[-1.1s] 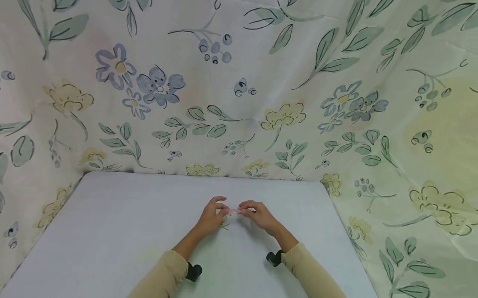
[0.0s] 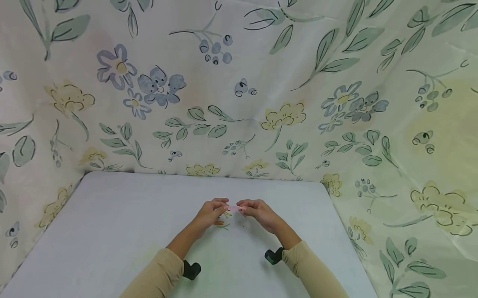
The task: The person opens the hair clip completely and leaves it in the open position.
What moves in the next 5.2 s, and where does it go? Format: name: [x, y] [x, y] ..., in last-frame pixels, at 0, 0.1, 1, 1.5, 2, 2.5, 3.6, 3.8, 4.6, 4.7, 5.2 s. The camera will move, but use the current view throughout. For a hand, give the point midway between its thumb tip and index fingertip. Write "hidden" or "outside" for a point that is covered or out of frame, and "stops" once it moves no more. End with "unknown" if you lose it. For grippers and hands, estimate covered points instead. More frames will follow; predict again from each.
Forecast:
pink hair clip: [234, 208] [234, 208] [234, 209] [234, 219] [237, 225] stops
left hand: [228, 210] [228, 210] [227, 211] [229, 220] [231, 227] [231, 229] [232, 213] [233, 213] [236, 218] [236, 218] [232, 216]
right hand: [239, 212] [240, 212] [238, 211] [239, 221] [241, 225] [241, 226] [246, 215] stops

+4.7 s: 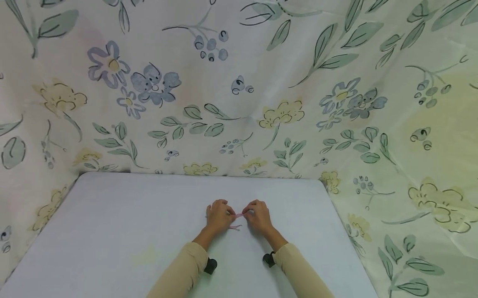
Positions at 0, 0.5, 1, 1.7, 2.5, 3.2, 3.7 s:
left hand: [235, 218] [231, 216] [229, 212] [227, 210] [227, 210] [227, 213] [230, 215]

